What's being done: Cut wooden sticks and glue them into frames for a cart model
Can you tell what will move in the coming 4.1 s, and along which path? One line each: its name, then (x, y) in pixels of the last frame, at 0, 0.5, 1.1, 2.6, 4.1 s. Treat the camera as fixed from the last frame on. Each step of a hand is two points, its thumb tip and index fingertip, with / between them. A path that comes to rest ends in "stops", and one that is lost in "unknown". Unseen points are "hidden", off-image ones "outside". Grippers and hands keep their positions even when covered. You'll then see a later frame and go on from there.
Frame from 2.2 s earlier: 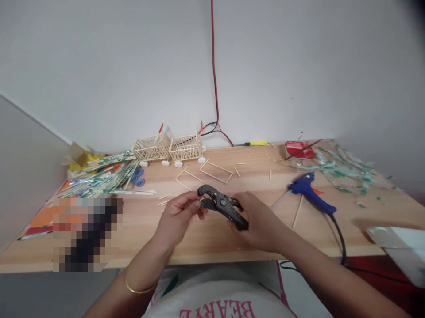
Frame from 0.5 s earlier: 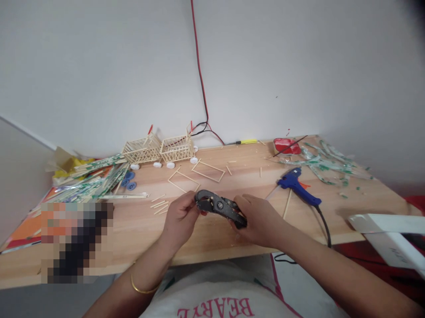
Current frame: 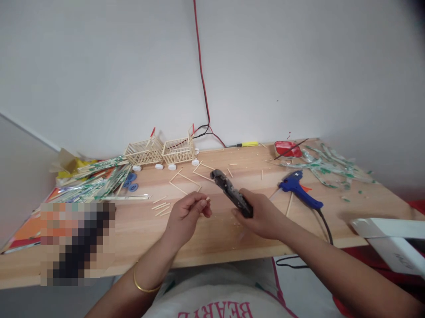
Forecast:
black cutting pliers: (230, 190) (223, 206) (223, 201) (212, 208) (213, 208)
left hand: (206, 201)/(209, 205) (206, 205)/(210, 216) (207, 203)/(211, 208) (192, 209)/(198, 206) (194, 210)/(205, 204)
right hand: (236, 211)/(241, 211) (241, 220)/(242, 214) (237, 214)/(241, 213) (228, 224)/(220, 208) (227, 222)/(229, 213)

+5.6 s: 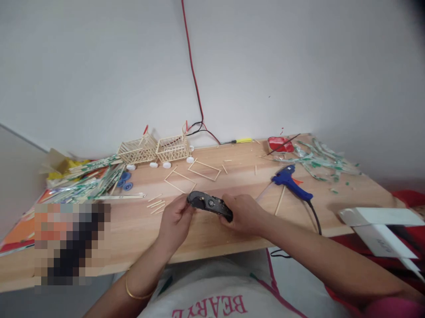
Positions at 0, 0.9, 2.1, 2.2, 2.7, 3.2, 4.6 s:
black cutting pliers: (210, 203) (211, 200) (213, 201) (213, 201) (214, 199) (214, 202) (241, 162)
left hand: (195, 205)/(203, 201) (195, 201)/(202, 198) (195, 202)/(199, 210) (195, 202)/(199, 208) (198, 201)/(201, 206) (198, 202)/(203, 207) (193, 200)/(192, 197)
right hand: (222, 215)/(225, 207) (223, 210)/(225, 204) (223, 212)/(227, 203) (223, 211)/(226, 203) (223, 212)/(227, 204) (224, 213)/(227, 207) (235, 171)/(250, 163)

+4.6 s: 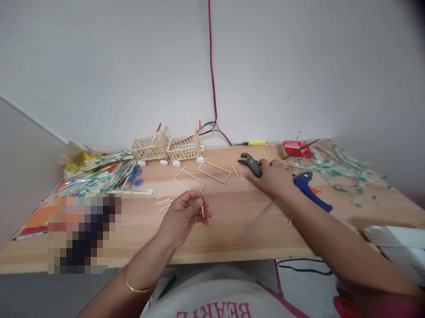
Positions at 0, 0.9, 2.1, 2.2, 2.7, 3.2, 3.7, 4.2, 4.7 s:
short wooden stick: (203, 209) (191, 190) (196, 184) (196, 185) (196, 189) (197, 193) (196, 192) (186, 181) (189, 181)
left hand: (204, 201)/(202, 198) (189, 189)/(190, 190) (190, 189)/(192, 192) (190, 188)/(192, 191) (191, 191)/(194, 195) (192, 194)/(195, 198) (195, 194)/(195, 196) (186, 185)/(189, 181) (187, 186)/(189, 183)
right hand: (247, 174)/(263, 167) (204, 183)/(203, 187) (202, 178)/(198, 180) (200, 180)/(197, 183) (200, 185)/(200, 188) (201, 188)/(201, 190) (199, 188)/(199, 190) (248, 157)/(252, 164) (301, 193)/(311, 189)

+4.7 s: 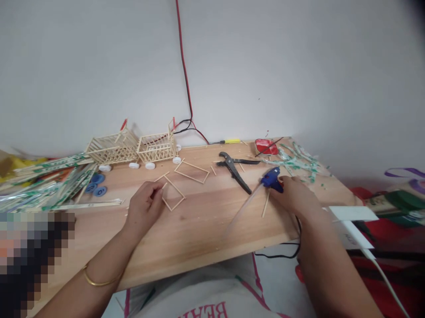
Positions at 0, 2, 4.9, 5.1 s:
blue hot glue gun: (272, 180) (340, 172) hidden (204, 187)
left hand: (162, 192)/(165, 189) (243, 146)/(249, 148) (167, 183)/(167, 185) (161, 180)/(161, 185)
right hand: (271, 187)/(278, 183) (326, 188)/(315, 185) unknown

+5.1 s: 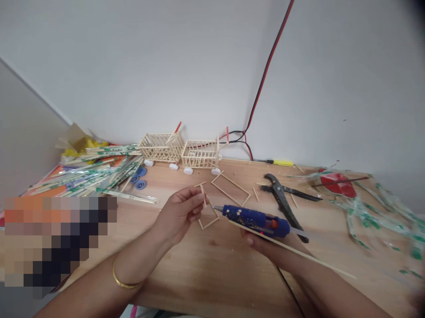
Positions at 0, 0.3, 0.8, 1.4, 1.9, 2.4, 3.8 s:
blue hot glue gun: (256, 220) (254, 221) (254, 221) (247, 217) (275, 210) (293, 215) (298, 219)
short wooden stick: (203, 195) (204, 196) (204, 196) (202, 195) (191, 181) (198, 184) (202, 187)
left hand: (207, 196)/(204, 200) (206, 197)/(202, 201) (206, 197)/(206, 199) (204, 195)/(204, 197) (191, 185)/(193, 183) (196, 188)/(194, 182) (199, 197)/(201, 188)
right hand: (244, 237)/(242, 232) (240, 237)/(236, 226) (241, 236)/(240, 227) (238, 232)/(245, 228) (284, 222)/(281, 212) (295, 224)/(300, 210) unknown

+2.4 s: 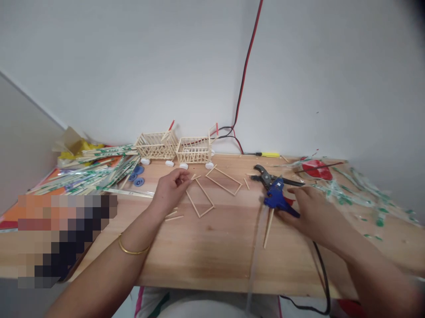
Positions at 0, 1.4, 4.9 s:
short wooden stick: (193, 177) (196, 179) (234, 193)
left hand: (191, 181)/(190, 175) (195, 188)/(196, 180) (232, 200)/(229, 193)

